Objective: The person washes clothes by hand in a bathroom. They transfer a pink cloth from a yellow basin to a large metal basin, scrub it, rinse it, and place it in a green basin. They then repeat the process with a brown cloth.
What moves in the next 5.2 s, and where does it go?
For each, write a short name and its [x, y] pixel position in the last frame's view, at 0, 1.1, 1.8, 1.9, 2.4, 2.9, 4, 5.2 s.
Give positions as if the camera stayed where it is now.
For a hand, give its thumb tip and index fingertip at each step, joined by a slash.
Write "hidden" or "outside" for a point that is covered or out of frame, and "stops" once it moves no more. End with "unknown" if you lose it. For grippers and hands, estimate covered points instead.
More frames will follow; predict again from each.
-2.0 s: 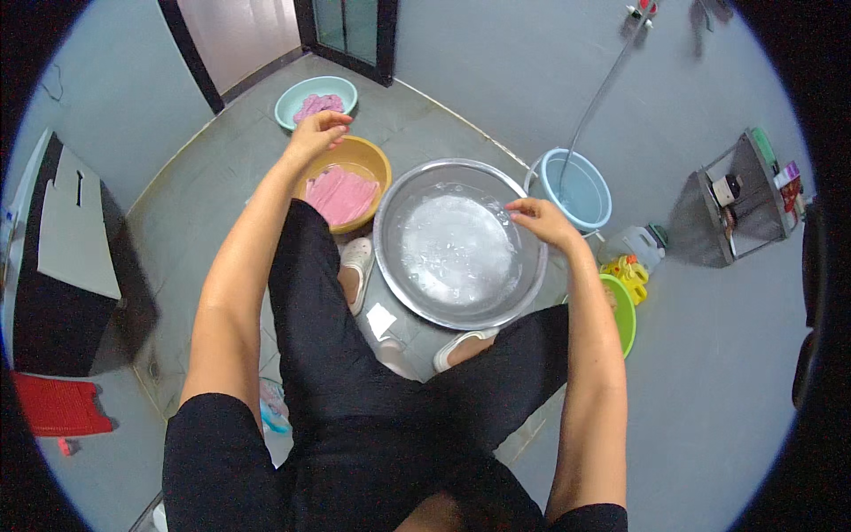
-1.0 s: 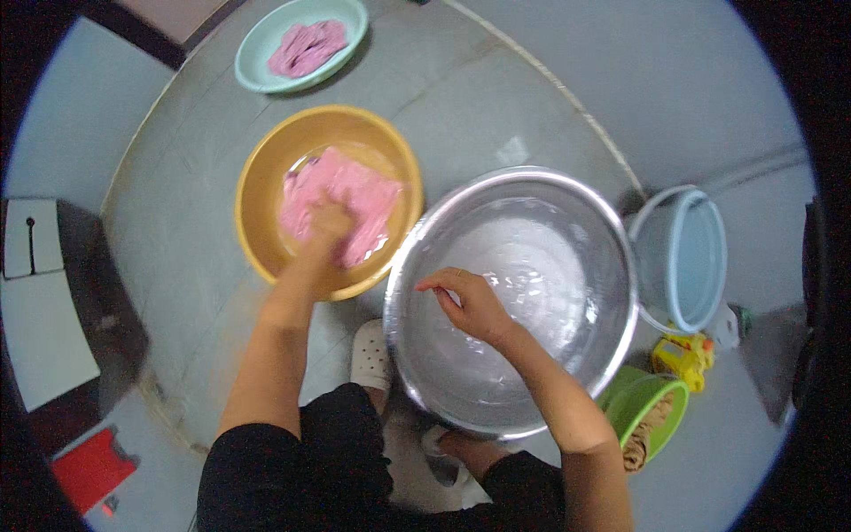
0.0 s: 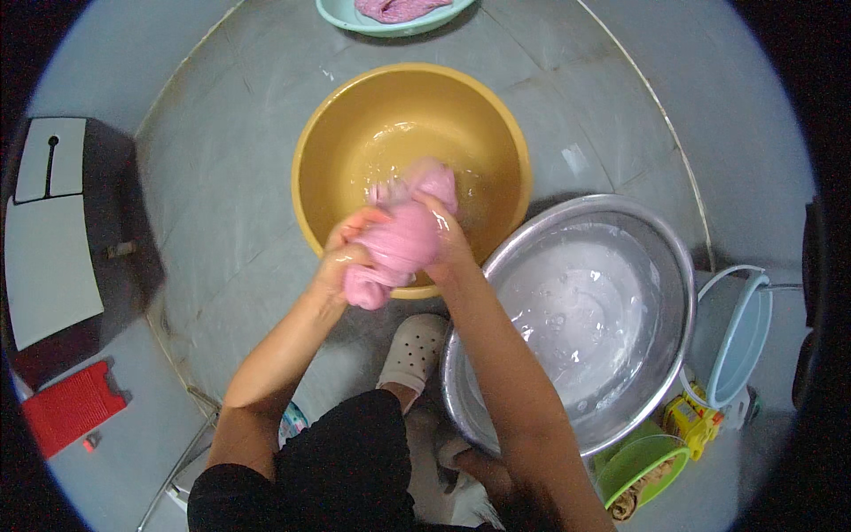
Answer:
pink cloth with purple trim: [399, 239] [389, 234] [560, 324] [555, 324] [591, 326] [599, 330] [566, 317] [571, 333]
left hand: [371, 253]/[387, 221] [367, 200]/[366, 185] [509, 293]/[538, 281] [505, 326]/[547, 324] [545, 348]/[561, 329] [559, 332]/[569, 317] [553, 320]/[554, 296] [484, 132]/[508, 132]
right hand: [419, 192]/[395, 195] [413, 200]/[398, 193] [576, 354]/[595, 341] [534, 343]/[560, 319] [601, 340]/[607, 335] [606, 353]/[593, 334] [556, 359]/[566, 360] [542, 368]/[563, 348]

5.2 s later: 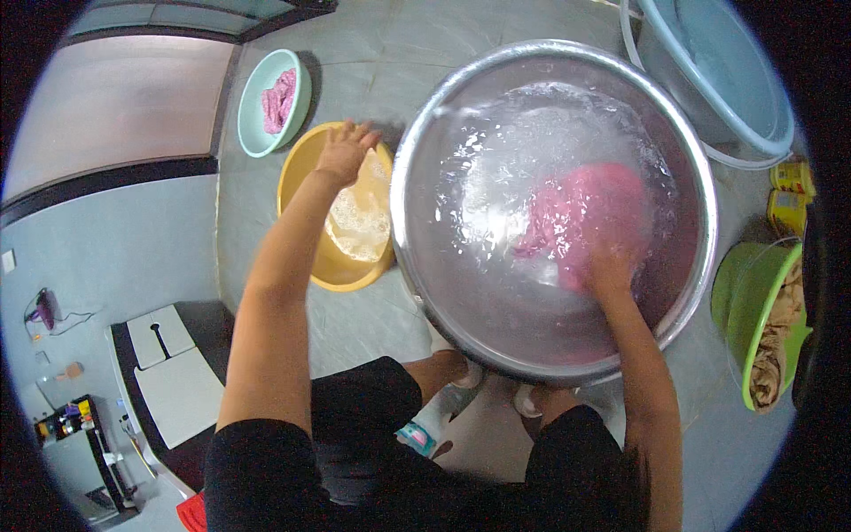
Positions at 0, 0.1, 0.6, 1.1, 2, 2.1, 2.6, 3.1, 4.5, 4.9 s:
pink cloth with purple trim: [588, 217] [591, 218] [583, 220] [576, 212] [581, 218] [596, 220] [567, 246] [602, 235] [603, 229] [624, 177]
yellow plastic basin: [343, 210] [343, 209] [320, 271] [324, 298] [347, 241] stops
left hand: [357, 145]/[369, 131] [370, 149]/[380, 133] [257, 295]/[262, 288] [269, 341]/[269, 338] [507, 218]/[528, 200] [549, 215]/[565, 190] [538, 231]/[525, 199] [599, 217]/[594, 208] [460, 158]/[462, 159] [357, 120]/[372, 112]
right hand: [588, 269]/[596, 236] [589, 269]/[598, 238] [592, 263]/[595, 238] [592, 260]/[590, 237] [584, 252]/[595, 226] [579, 268]/[586, 242] [621, 253]/[626, 249] [606, 230]/[587, 216] [648, 225]/[637, 221] [701, 196]/[670, 199]

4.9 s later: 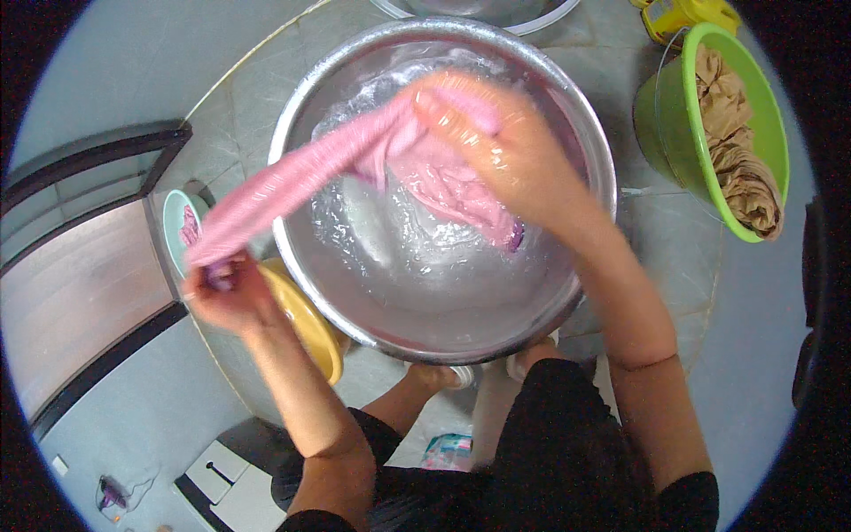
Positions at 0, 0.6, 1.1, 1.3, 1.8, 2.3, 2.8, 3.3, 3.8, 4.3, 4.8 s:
pink cloth with purple trim: [392, 146] [442, 184] [446, 182] [466, 203] [454, 195] [489, 188] [462, 202] [470, 176] [480, 182] stops
left hand: [198, 256]/[206, 241] [432, 258]/[429, 243] [498, 235]/[481, 225] [527, 246]/[514, 244] [435, 222]/[429, 218] [475, 210]/[459, 198] [377, 195]/[378, 199] [412, 203]/[398, 206] [458, 180]/[448, 191] [437, 238]/[435, 218] [489, 226]/[478, 225]
right hand: [429, 108]/[426, 134] [457, 279]/[450, 259] [466, 178]/[443, 184] [463, 203]/[469, 185] [465, 196]/[468, 202] [473, 177]/[450, 187] [442, 207]/[427, 213] [468, 180]/[455, 193] [451, 202]/[436, 198] [471, 201]/[465, 205] [462, 195]/[442, 200]

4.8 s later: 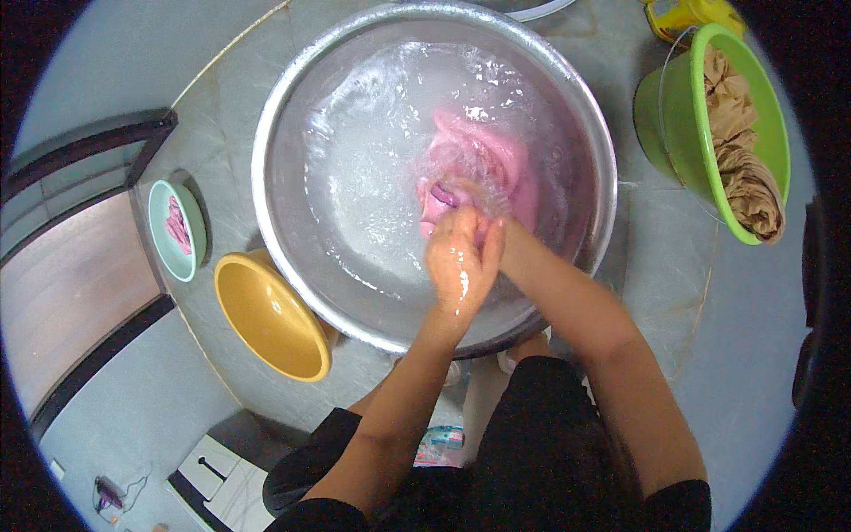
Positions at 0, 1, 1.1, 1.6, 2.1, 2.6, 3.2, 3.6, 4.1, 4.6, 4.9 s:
pink cloth with purple trim: [476, 170] [451, 168] [495, 195] [443, 175] [429, 183] [417, 212] [416, 165] [452, 160] [448, 163] [455, 154] [448, 165]
left hand: [480, 218]/[468, 217] [497, 227]/[482, 195] [543, 266]/[539, 221] [397, 191]/[382, 186] [432, 209]/[409, 192] [446, 228]/[401, 197] [384, 191]/[365, 185] [409, 225]/[384, 213] [464, 203]/[451, 183] [463, 202]/[446, 191] [434, 224]/[410, 216]
right hand: [451, 185]/[431, 191] [492, 167]/[465, 180] [472, 158]/[452, 161] [484, 155]/[479, 152] [457, 200]/[473, 152] [410, 238]/[403, 193] [479, 171]/[478, 133] [421, 219]/[422, 229] [442, 172]/[430, 173] [483, 170]/[472, 181] [443, 201]/[433, 214]

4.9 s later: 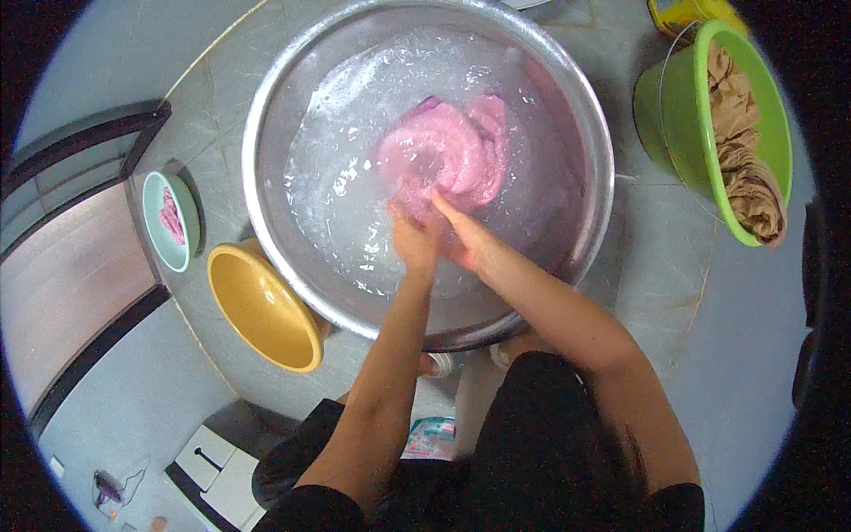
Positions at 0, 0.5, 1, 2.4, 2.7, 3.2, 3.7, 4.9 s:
pink cloth with purple trim: [445, 153] [457, 170] [437, 176] [236, 313] [230, 379] [219, 474] [207, 522] [192, 515]
left hand: [430, 213]/[405, 204] [432, 214]/[397, 186] [448, 197]/[418, 183] [259, 289]/[325, 170] [364, 227]/[376, 144] [343, 290]/[370, 206] [360, 249]/[379, 175] [483, 519]/[467, 507]
right hand: [439, 190]/[429, 203] [420, 233]/[417, 214] [469, 228]/[480, 194] [253, 98]/[271, 91] [306, 118]/[323, 66] [238, 37]/[324, 39] [318, 108]/outside [331, 305]/[352, 296]

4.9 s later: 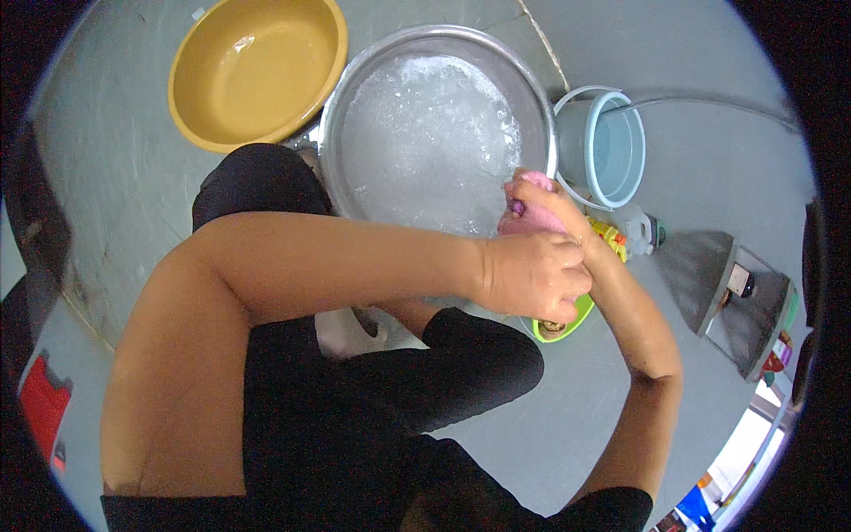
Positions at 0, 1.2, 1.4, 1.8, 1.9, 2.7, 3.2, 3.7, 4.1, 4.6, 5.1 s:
pink cloth with purple trim: [532, 206] [266, 6] stops
yellow plastic basin: [258, 70] [258, 70] [258, 70] [243, 60] [236, 61] outside outside stops
large metal basin: [436, 144] [438, 145] [433, 145] [412, 141] [412, 139] [422, 147] [435, 147] [442, 145] [438, 129] [445, 127] [440, 121]
left hand: [551, 313]/[552, 302] [370, 110]/[386, 101] [330, 133]/[339, 126] [304, 96]/[300, 73] [278, 95]/[271, 74] [331, 67]/[335, 24] [328, 156]/[336, 118] [320, 151]/[323, 121] [314, 161]/[306, 133] [320, 163]/[312, 134] [318, 166]/[305, 137]
right hand: [508, 186]/[515, 194] [477, 223]/[492, 231] [457, 239]/[463, 253] [447, 248]/[454, 253] [443, 242]/[446, 250] [453, 253]/[452, 263] [509, 227]/[509, 231] [523, 240]/[524, 243] [552, 205]/[551, 208] [557, 207]/[558, 209] [586, 162]/[577, 174]

